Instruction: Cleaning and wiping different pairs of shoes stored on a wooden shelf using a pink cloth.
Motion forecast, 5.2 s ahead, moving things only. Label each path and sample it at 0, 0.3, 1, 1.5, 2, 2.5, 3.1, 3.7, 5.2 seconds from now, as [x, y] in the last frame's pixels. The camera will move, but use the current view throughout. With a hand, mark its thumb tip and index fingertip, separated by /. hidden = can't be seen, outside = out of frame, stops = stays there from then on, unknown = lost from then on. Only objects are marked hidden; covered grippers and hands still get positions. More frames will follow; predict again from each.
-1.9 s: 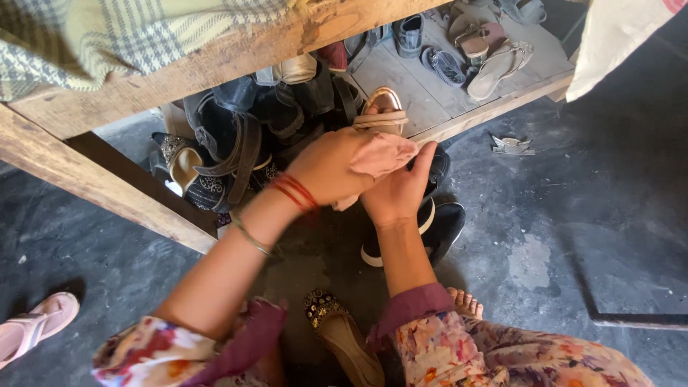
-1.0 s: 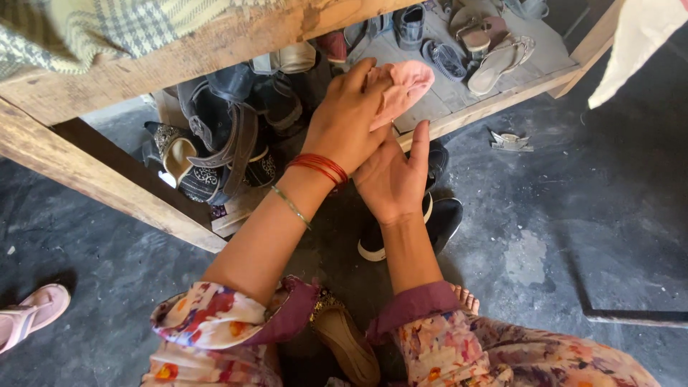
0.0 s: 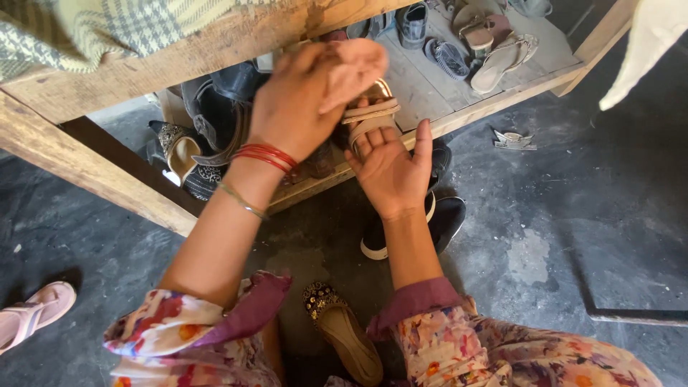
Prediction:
pink cloth: [353, 71] [368, 96] [321, 114] [381, 89] [355, 61] [376, 83] [383, 117] [380, 133] [373, 118]
beige and gold strappy sandal: [372, 114] [370, 123] [383, 104] [381, 117] [368, 113] [391, 157] [392, 175] [391, 179] [386, 174]
left hand: [337, 101]/[339, 63] [352, 108]/[358, 96] [308, 130]/[315, 115] [350, 106]/[363, 87] [336, 90]/[337, 51] [346, 105]/[362, 70] [364, 122]/[378, 106] [368, 133]/[379, 125] [367, 116]/[365, 114]
right hand: [427, 121]/[373, 105] [408, 121]/[359, 111] [433, 120]/[387, 95] [422, 122]/[379, 114] [430, 122]/[368, 100] [339, 162]/[342, 127] [336, 170]/[348, 127] [330, 163]/[334, 144] [324, 165]/[338, 128]

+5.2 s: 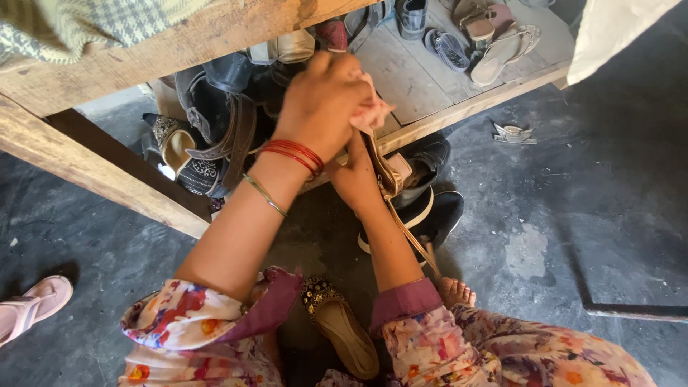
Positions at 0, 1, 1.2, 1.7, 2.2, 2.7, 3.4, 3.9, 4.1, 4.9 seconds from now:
pink cloth: [371, 110] [388, 136] [381, 87] [383, 93] [376, 115] [372, 96] [375, 128] [354, 65] [360, 73] [334, 84]
beige and gold strappy sandal: [385, 168] [394, 176] [400, 169] [364, 128] [367, 88] [368, 124] [376, 103] [361, 107] [366, 113] [370, 104]
left hand: [365, 108]/[363, 106] [371, 131]/[386, 121] [366, 105]/[374, 88] [369, 111]/[382, 81] [369, 136]/[363, 118] [355, 115]/[361, 86] [356, 151]/[356, 130] [349, 93]/[337, 67] [351, 105]/[339, 77] [349, 105]/[325, 97]
right hand: [322, 158]/[336, 121] [333, 155]/[335, 135] [345, 145]/[348, 116] [388, 114]/[352, 102] [411, 108]/[373, 90] [410, 114]/[356, 107] [425, 117]/[375, 95] [408, 115]/[358, 106] [410, 118]/[362, 116] [424, 119]/[371, 101]

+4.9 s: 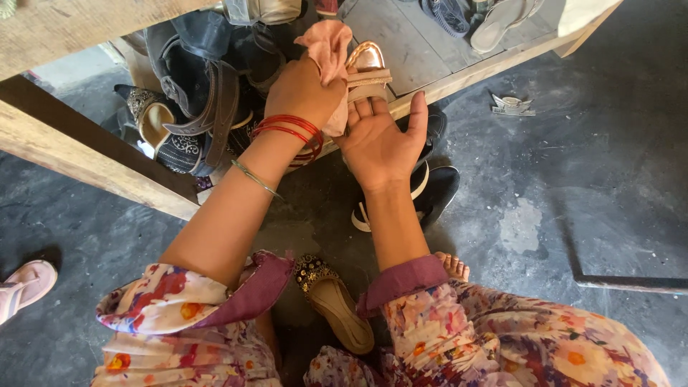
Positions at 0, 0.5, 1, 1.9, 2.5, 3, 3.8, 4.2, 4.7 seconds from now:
pink cloth: [328, 56] [319, 53] [358, 73] [323, 53] [323, 51] [353, 46] [338, 68] [337, 64] [329, 75]
beige and gold strappy sandal: [367, 77] [360, 85] [356, 98] [331, 98] [337, 137] [373, 105] [409, 75] [412, 72] [406, 70]
left hand: [344, 80]/[318, 71] [312, 58]/[298, 18] [345, 83]/[345, 65] [318, 68]/[305, 56] [331, 70]/[317, 58] [335, 48]/[335, 45] [387, 130]/[400, 108] [393, 122]/[403, 100] [391, 121]/[397, 95]
right hand: [423, 94]/[367, 74] [398, 92]/[356, 76] [382, 89]/[346, 77] [361, 100]/[330, 97] [372, 101]/[309, 117] [421, 83]/[367, 66] [437, 92]/[384, 71] [434, 95]/[392, 70] [433, 93]/[386, 65]

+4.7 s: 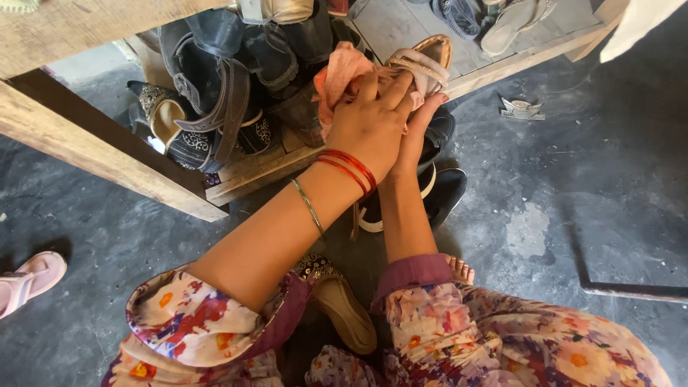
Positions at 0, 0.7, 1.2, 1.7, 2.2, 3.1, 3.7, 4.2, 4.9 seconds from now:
pink cloth: [342, 77] [325, 104] [318, 117] [332, 100] [365, 52] [370, 101] [368, 62] [362, 92] [338, 203]
beige and gold strappy sandal: [419, 73] [406, 83] [411, 84] [417, 85] [391, 112] [405, 108] [384, 121] [396, 113] [420, 125]
left hand: [403, 124]/[409, 98] [388, 128]/[379, 112] [373, 142]/[371, 134] [385, 156]/[375, 153] [362, 49]/[357, 21] [378, 105]/[361, 100] [374, 74]/[356, 37] [369, 99]/[356, 80] [373, 178]/[393, 121]
right hand: [445, 97]/[399, 67] [445, 95]/[391, 85] [449, 91]/[406, 78] [457, 92]/[406, 72] [443, 86]/[389, 59] [461, 94]/[405, 64] [412, 84]/[372, 74] [433, 83]/[379, 71] [448, 112]/[422, 103]

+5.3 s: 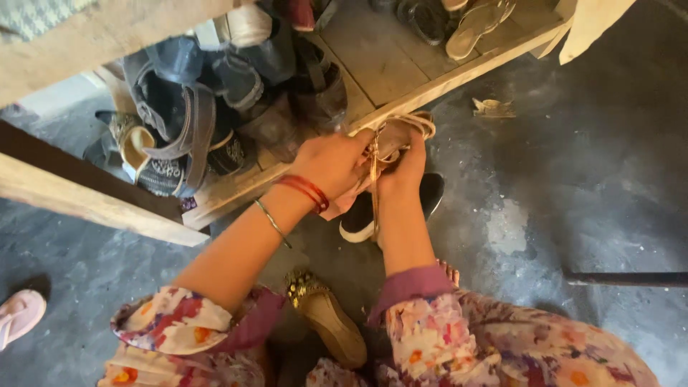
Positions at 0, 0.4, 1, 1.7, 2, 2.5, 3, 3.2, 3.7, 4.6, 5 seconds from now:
pink cloth: [344, 198] [360, 203] [357, 166] [334, 188] [350, 199] [360, 221] [333, 262] [309, 230] [306, 207] [331, 136] [334, 155]
beige and gold strappy sandal: [392, 140] [394, 148] [340, 81] stops
black leather loafer: [391, 149] [391, 149] [391, 149] [391, 149] [381, 163] [364, 183] [319, 204] [333, 246] stops
black sneaker with white sole: [362, 218] [362, 218] [362, 218] [362, 218] [362, 218] [351, 239] [357, 292] [351, 295] stops
left hand: [366, 166]/[366, 146] [381, 163]/[369, 148] [365, 127]/[348, 108] [345, 172]/[338, 170] [365, 201]/[372, 183] [366, 233]/[364, 225] [358, 262]/[352, 267] [338, 225]/[330, 229] [328, 192]/[315, 193] [299, 118]/[308, 114] [321, 103]/[336, 120]
right hand: [413, 132]/[395, 125] [430, 158]/[444, 155] [431, 166]/[444, 156] [440, 157]/[436, 155] [438, 163]/[436, 161] [421, 182]/[417, 177] [390, 189]/[386, 181] [380, 190]/[375, 184] [366, 206]/[353, 212] [359, 146]/[340, 143] [359, 148]/[349, 137]

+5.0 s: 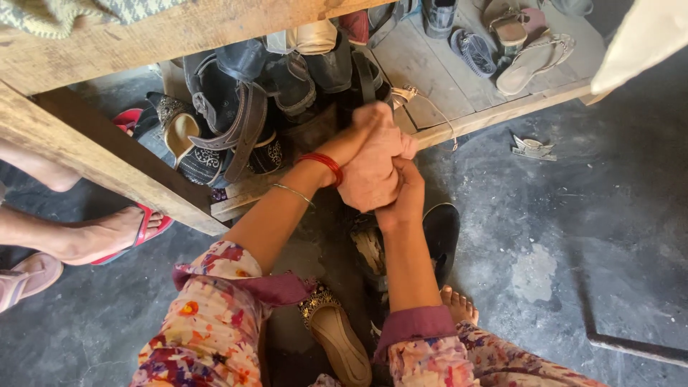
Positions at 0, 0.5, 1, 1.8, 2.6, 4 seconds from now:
pink cloth: [374, 163] [358, 114] [404, 146] [404, 150] [406, 170] [375, 173]
left hand: [371, 112]/[379, 130] [365, 96]/[369, 93] [422, 149]/[420, 148] [403, 146]/[409, 101] [408, 177]/[427, 160] [382, 182]/[389, 165]
right hand: [400, 159]/[391, 147] [398, 159]/[392, 149] [416, 158]/[400, 141] [411, 155]/[404, 144] [469, 163]/[417, 150] [383, 214]/[380, 207]

